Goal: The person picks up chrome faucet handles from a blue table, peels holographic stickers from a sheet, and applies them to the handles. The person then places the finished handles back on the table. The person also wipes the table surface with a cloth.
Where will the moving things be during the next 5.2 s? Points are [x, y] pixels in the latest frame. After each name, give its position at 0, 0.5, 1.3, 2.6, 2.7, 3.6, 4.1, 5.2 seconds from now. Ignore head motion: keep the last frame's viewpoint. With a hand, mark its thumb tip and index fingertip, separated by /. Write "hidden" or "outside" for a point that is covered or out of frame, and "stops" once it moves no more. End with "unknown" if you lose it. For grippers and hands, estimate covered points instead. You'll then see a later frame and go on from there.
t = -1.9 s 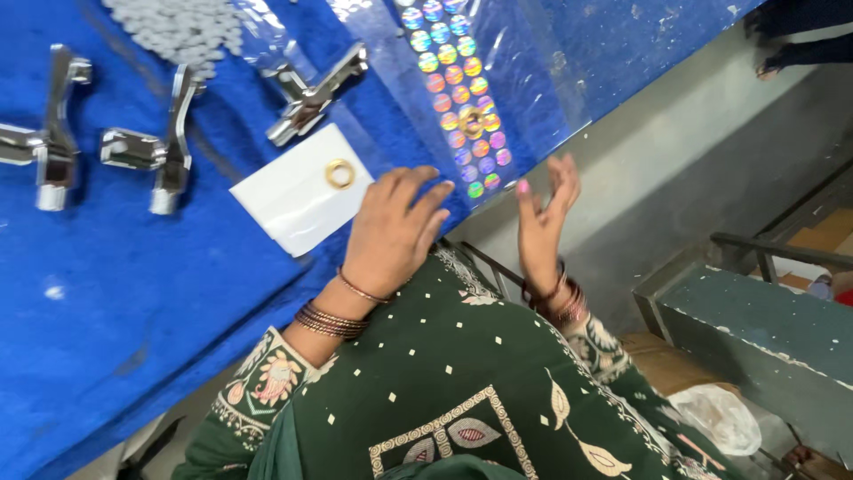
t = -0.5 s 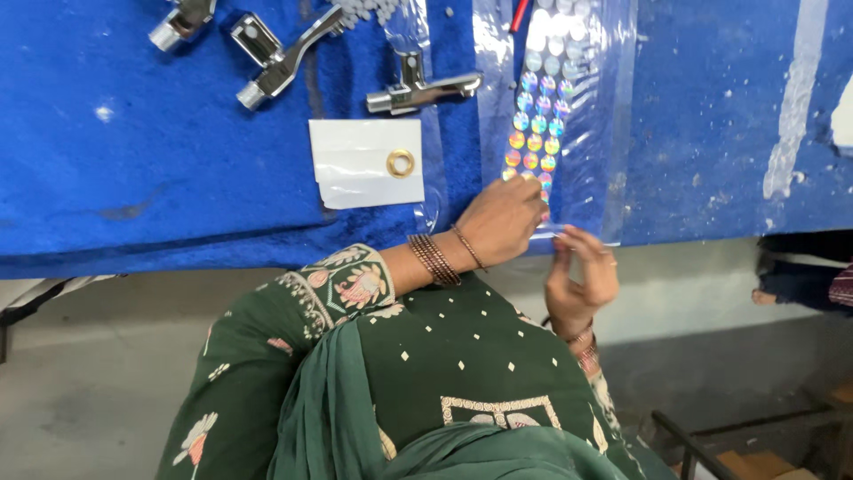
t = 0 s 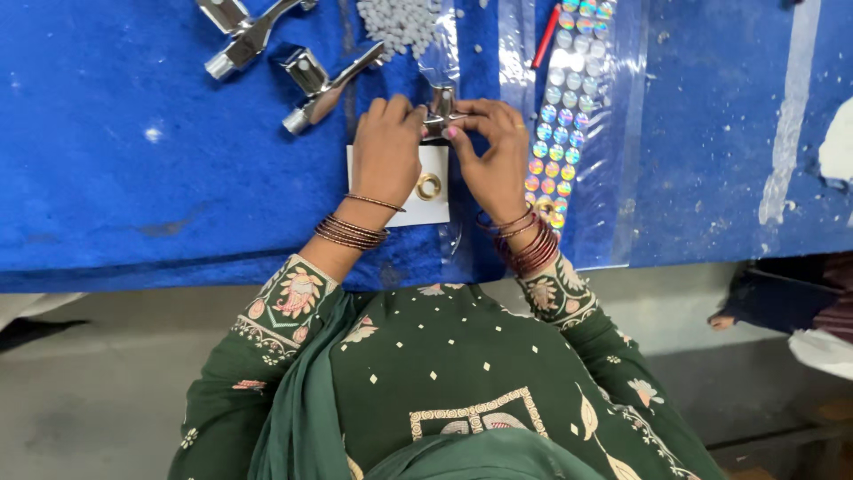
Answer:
small chrome faucet: [443, 117] [453, 115] [730, 102] stops
white sheet with holographic labels: [404, 189] [404, 189] [394, 187] [390, 210] [382, 222] [376, 200] [339, 225] [394, 261]
left hand: [421, 131]/[426, 111] [427, 129]/[429, 109] [364, 162]/[358, 153] [354, 251]/[363, 236] [345, 249]/[355, 233] [348, 186]/[349, 148] [388, 225]/[398, 214] [401, 219]/[406, 223]
right hand: [450, 126]/[454, 121] [444, 134]/[468, 89] [652, 90]/[676, 53] [462, 181]/[470, 148] [450, 188]/[457, 152] [433, 206]/[453, 174] [422, 213]/[429, 203] [425, 227]/[422, 218]

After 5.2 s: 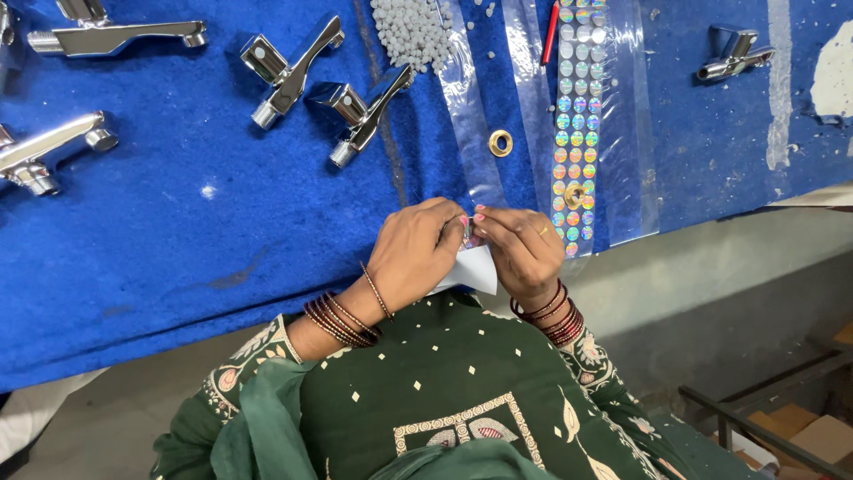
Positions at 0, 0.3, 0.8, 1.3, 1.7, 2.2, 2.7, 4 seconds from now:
white sheet with holographic labels: [462, 263] [463, 264] [463, 270] [465, 275] [454, 266] [467, 272] [469, 284] [452, 197]
left hand: [460, 222]/[461, 225] [461, 223]/[462, 226] [466, 226]/[463, 230] [466, 228]/[463, 232] [467, 239]/[466, 239] [469, 232]/[464, 235] [470, 239]/[467, 240] [446, 144]/[456, 122]
right hand: [480, 226]/[480, 217] [483, 221]/[487, 213] [487, 223]/[488, 214] [489, 231]/[488, 221] [491, 232]/[491, 234] [490, 227]/[485, 221] [492, 237]/[487, 235] [490, 172]/[505, 150]

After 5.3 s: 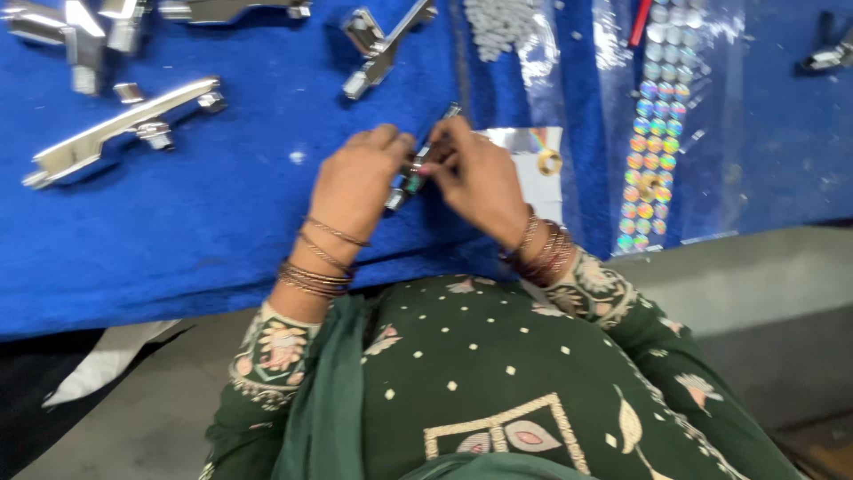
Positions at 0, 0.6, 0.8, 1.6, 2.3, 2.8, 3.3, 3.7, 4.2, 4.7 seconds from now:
small chrome faucet: [416, 167] [421, 167] [421, 167] [421, 167] [421, 167] [423, 156] [525, 219] [507, 210] [596, 232] [783, 174]
strip of round holographic stickers: [660, 127] [660, 127] [670, 158] [666, 134] [667, 91] stops
left hand: [393, 163]/[405, 145] [568, 238]/[599, 209] [620, 255]/[641, 225] [631, 216]/[634, 209] [495, 190]/[495, 167] [398, 208]/[402, 216] [484, 223]/[483, 210] [486, 222]/[479, 214] [542, 232]/[555, 224] [636, 211]/[657, 183]
right hand: [421, 167]/[433, 137] [631, 244]/[670, 223] [622, 254]/[656, 227] [651, 217]/[656, 211] [631, 179]/[649, 164] [434, 178]/[409, 138] [548, 207]/[540, 138] [539, 221]/[531, 217] [584, 245]/[611, 212] [758, 185]/[780, 159]

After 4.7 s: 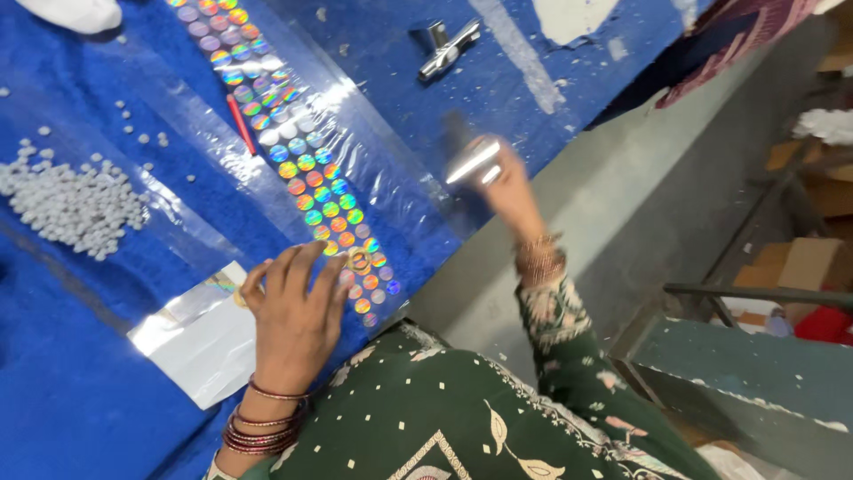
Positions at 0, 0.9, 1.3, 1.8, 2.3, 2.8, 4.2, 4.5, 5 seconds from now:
small chrome faucet: [472, 160] [521, 70] stops
small chrome faucet: outside outside outside outside [4, 371] [63, 396] [48, 419] stops
white sheet with holographic labels: [203, 336] [266, 314] [266, 311] [274, 299] [223, 318] stops
strip of round holographic stickers: [293, 153] [293, 153] [293, 153] [293, 153] [293, 153] [293, 153] [293, 153] [338, 242] [288, 256]
left hand: [347, 286]/[342, 255] [222, 264]/[218, 268] [223, 258]/[219, 259] [234, 252]/[216, 251] unknown
right hand: [471, 171]/[470, 143] [243, 260]/[228, 256] [245, 260]/[232, 258] [251, 256]/[247, 254] [200, 300]/[204, 291] [127, 363]/[127, 358] [401, 290]/[415, 248] [407, 295]/[412, 252] [377, 279]/[369, 273]

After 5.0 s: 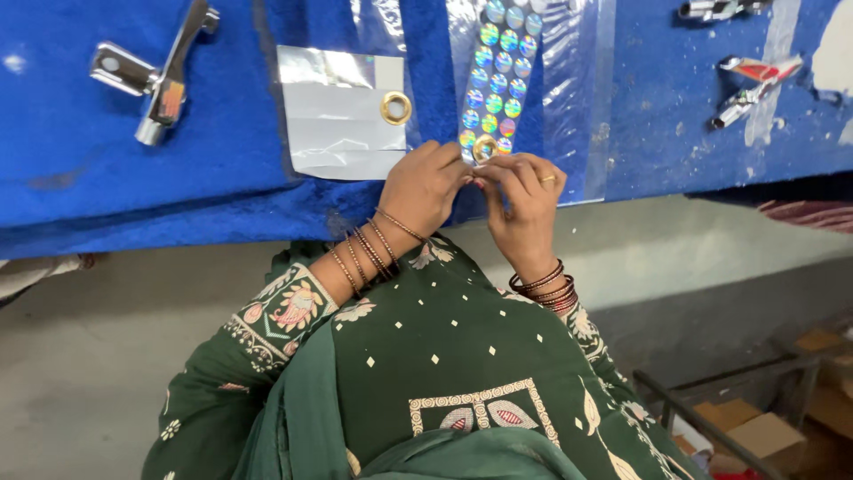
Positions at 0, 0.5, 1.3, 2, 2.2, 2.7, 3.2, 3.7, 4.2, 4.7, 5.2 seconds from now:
small chrome faucet: [753, 88] [753, 88] [753, 88] [753, 88] [753, 88] [753, 88] [753, 88] [753, 88] [705, 109] [823, 101] outside
small chrome faucet: [165, 83] [165, 83] [189, 34] [175, 80] [212, 83] [401, 145] [600, 222] [677, 224] outside outside outside
strip of round holographic stickers: [500, 80] [513, 31] stops
left hand: [466, 181]/[463, 176] [403, 133]/[407, 124] [157, 40]/[125, 3] [76, 47]/[79, 24] [30, 73]/[28, 38] [333, 143]/[370, 94] [611, 235]/[615, 194] [678, 111]/[724, 87] [655, 112]/[682, 84] [760, 118]/[772, 88] outside
right hand: [486, 180]/[488, 169] [471, 124]/[470, 113] outside [174, 119]/[143, 66] [203, 119]/[190, 59] [439, 161]/[438, 98] [622, 251]/[614, 215] [724, 238]/[718, 219] outside outside outside

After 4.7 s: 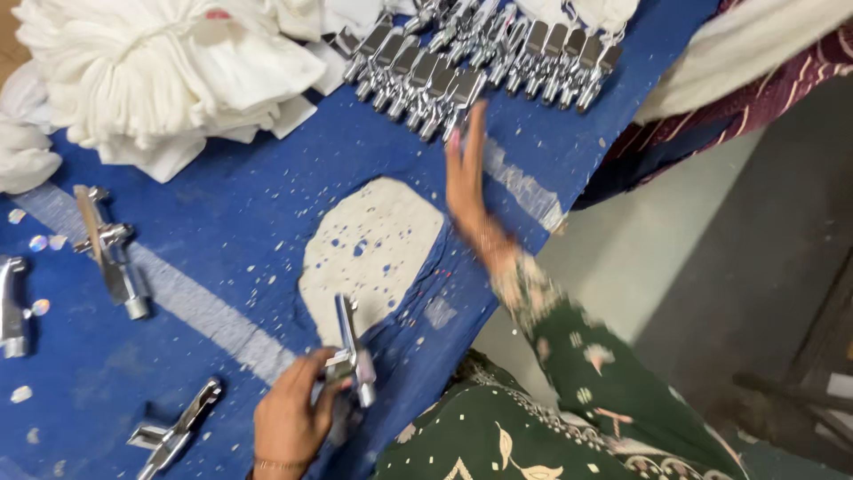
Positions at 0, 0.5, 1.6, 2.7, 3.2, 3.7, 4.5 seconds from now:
small chrome faucet: [177, 432] [177, 432] [249, 325] [501, 92] hidden hidden hidden
small chrome faucet: [349, 357] [476, 172] [476, 105] hidden hidden hidden hidden
left hand: [344, 382]/[328, 355] [479, 224]/[494, 198] [229, 313]/[221, 326] [434, 313]/[424, 296] outside outside outside
right hand: [455, 124]/[472, 92] [492, 210]/[483, 176] [522, 159]/[505, 118] [485, 96]/[526, 64] unknown

